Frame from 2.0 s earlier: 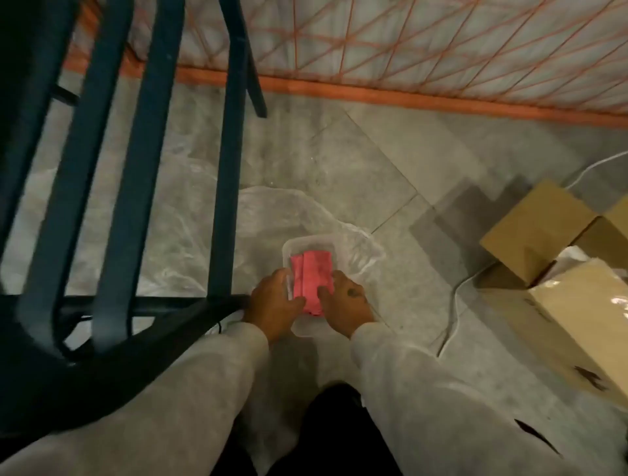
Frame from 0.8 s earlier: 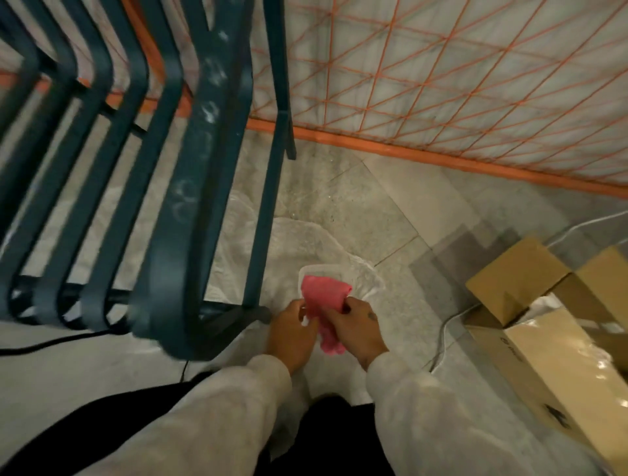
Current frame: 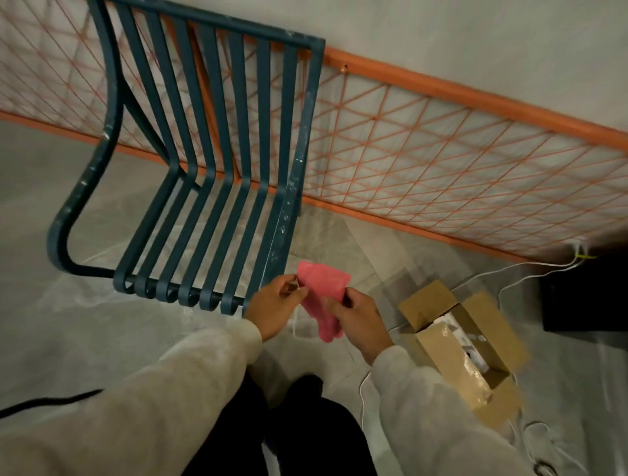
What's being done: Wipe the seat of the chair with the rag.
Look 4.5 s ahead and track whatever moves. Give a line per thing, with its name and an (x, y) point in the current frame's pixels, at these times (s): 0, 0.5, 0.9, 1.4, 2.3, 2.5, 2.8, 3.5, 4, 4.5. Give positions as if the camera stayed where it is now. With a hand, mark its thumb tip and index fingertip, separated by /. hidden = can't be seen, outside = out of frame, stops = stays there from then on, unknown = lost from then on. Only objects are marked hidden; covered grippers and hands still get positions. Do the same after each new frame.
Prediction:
pink rag: (323, 294) (265, 291) (266, 286) (281, 258) (263, 272) (268, 257) (270, 268) (263, 276) (265, 280) (259, 274)
left hand: (307, 287)/(300, 277) (262, 291)/(268, 281) (267, 285)/(267, 277) (261, 283)/(256, 266) (266, 281)/(267, 268) (265, 284)/(267, 269) (266, 283)/(267, 267) (265, 282)/(268, 269) (265, 281)/(267, 267) (270, 299)/(267, 283)
right hand: (324, 298)/(322, 293) (279, 293)/(281, 286) (274, 276)/(278, 257) (284, 260)/(281, 251) (282, 284)/(267, 269) (286, 272)/(273, 254) (289, 276)/(273, 263) (282, 288)/(267, 274) (287, 287)/(269, 277) (283, 278)/(262, 269)

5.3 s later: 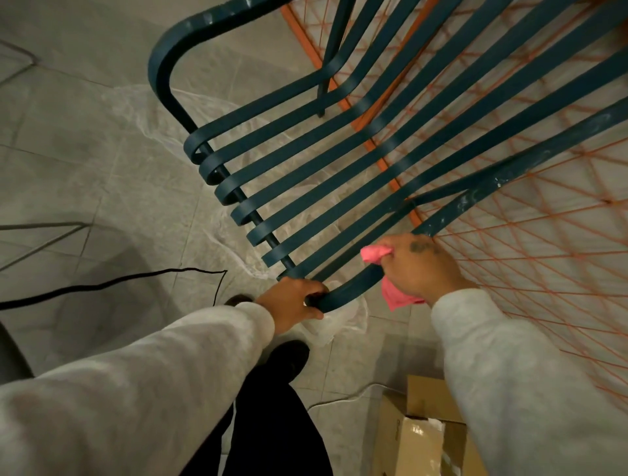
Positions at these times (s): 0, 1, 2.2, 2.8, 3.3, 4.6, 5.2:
pink rag: (389, 275) (364, 316) (417, 277) (411, 271) (415, 261) (410, 253) (403, 271)
left hand: (325, 314)/(327, 291) (363, 277)/(379, 259) (390, 270)/(384, 271) (393, 268)/(387, 268) (391, 266)/(387, 268) (389, 266)/(386, 270) (395, 265)/(389, 268)
right hand: (379, 258)/(377, 258) (388, 283)/(380, 285) (417, 289)/(426, 256) (425, 279)/(407, 254) (423, 269)/(418, 243) (418, 266)/(412, 235) (416, 272)/(396, 252)

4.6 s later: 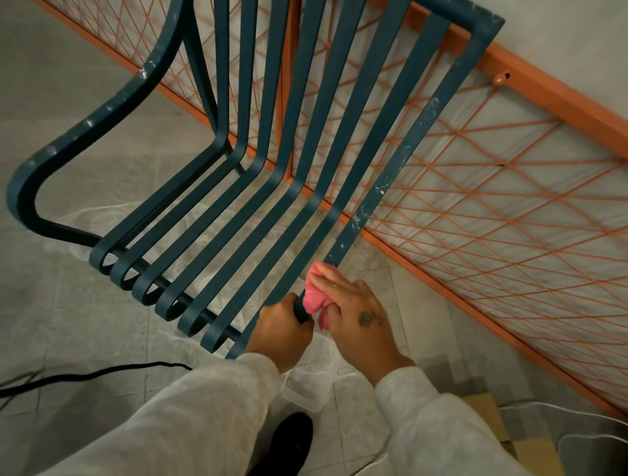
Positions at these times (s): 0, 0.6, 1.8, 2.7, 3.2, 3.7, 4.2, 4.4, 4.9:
pink rag: (317, 292) (311, 316) (332, 292) (328, 288) (393, 239) (354, 234) (354, 232) (380, 203) (387, 194)
left hand: (307, 312)/(303, 318) (310, 309)/(306, 314) (325, 288)/(323, 292) (327, 287)/(325, 295) (355, 265)/(337, 247) (352, 246)/(345, 244) (351, 248)/(350, 256) (352, 248)/(350, 251) (352, 249)/(349, 250)
right hand: (331, 302)/(311, 273) (324, 312)/(297, 298) (347, 292)/(316, 277) (339, 285)/(313, 269) (392, 228)/(389, 199) (364, 241)/(342, 217) (366, 246)/(344, 222) (390, 212)/(372, 193) (395, 207)/(377, 186)

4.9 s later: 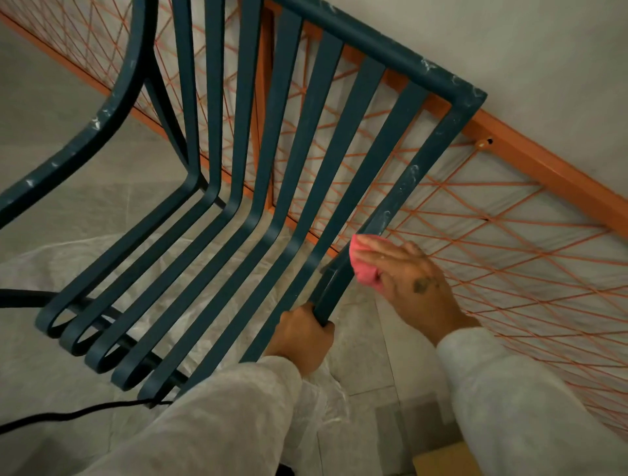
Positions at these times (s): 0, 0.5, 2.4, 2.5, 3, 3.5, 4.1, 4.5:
pink rag: (365, 262) (371, 301) (384, 232) (413, 195) (408, 203) (460, 97) (466, 117) (399, 199)
left hand: (329, 320)/(325, 321) (364, 289)/(342, 273) (369, 271)/(371, 258) (375, 256)/(373, 252) (366, 249)/(366, 248) (370, 250)/(368, 247) (370, 250)/(369, 248) (365, 247)/(364, 248)
right hand: (374, 276)/(355, 254) (379, 297)/(356, 265) (408, 204)/(396, 204) (436, 161)/(420, 165) (430, 176)/(425, 167) (472, 103)/(459, 61) (475, 116)/(474, 74) (403, 223)/(390, 188)

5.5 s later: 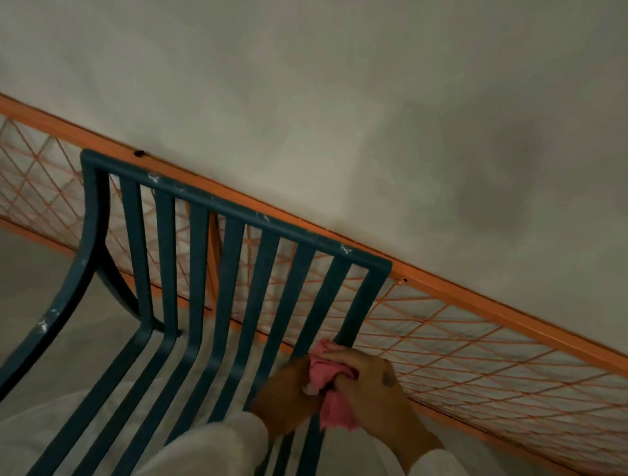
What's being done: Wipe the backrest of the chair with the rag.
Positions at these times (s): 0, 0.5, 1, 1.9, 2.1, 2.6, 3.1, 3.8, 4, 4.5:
pink rag: (331, 381) (344, 260) (322, 255) (333, 298) (323, 289) (291, 294) (272, 338) (232, 311) (238, 331) (277, 231)
left hand: (339, 394)/(335, 376) (273, 263)/(269, 241) (269, 263)/(269, 252) (269, 263)/(265, 253) (269, 261)/(265, 252) (268, 263)/(265, 249) (268, 264)/(267, 252) (246, 221)/(266, 244) (238, 237)/(254, 255) (225, 234)/(230, 228)
right hand: (337, 376)/(313, 352) (348, 245)/(358, 234) (327, 268)/(319, 244) (340, 285)/(349, 263) (328, 281)/(335, 265) (296, 285)/(305, 263) (274, 324)/(276, 309) (234, 299)/(231, 288) (238, 319)/(238, 304) (279, 218)/(265, 206)

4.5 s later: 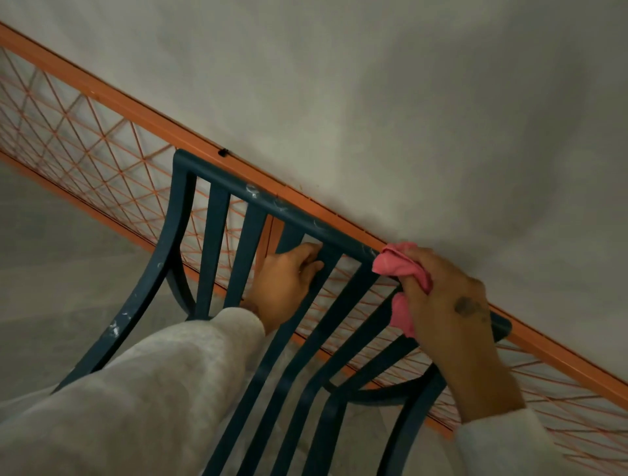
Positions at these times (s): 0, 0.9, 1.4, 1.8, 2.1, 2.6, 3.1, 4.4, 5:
pink rag: (401, 281) (419, 350) hidden hidden hidden (191, 468) (304, 276) (234, 197) (383, 289)
left hand: (318, 261)/(321, 253) (309, 280)/(307, 278) unknown
right hand: (403, 264)/(391, 249) (422, 322)/(413, 293) unknown

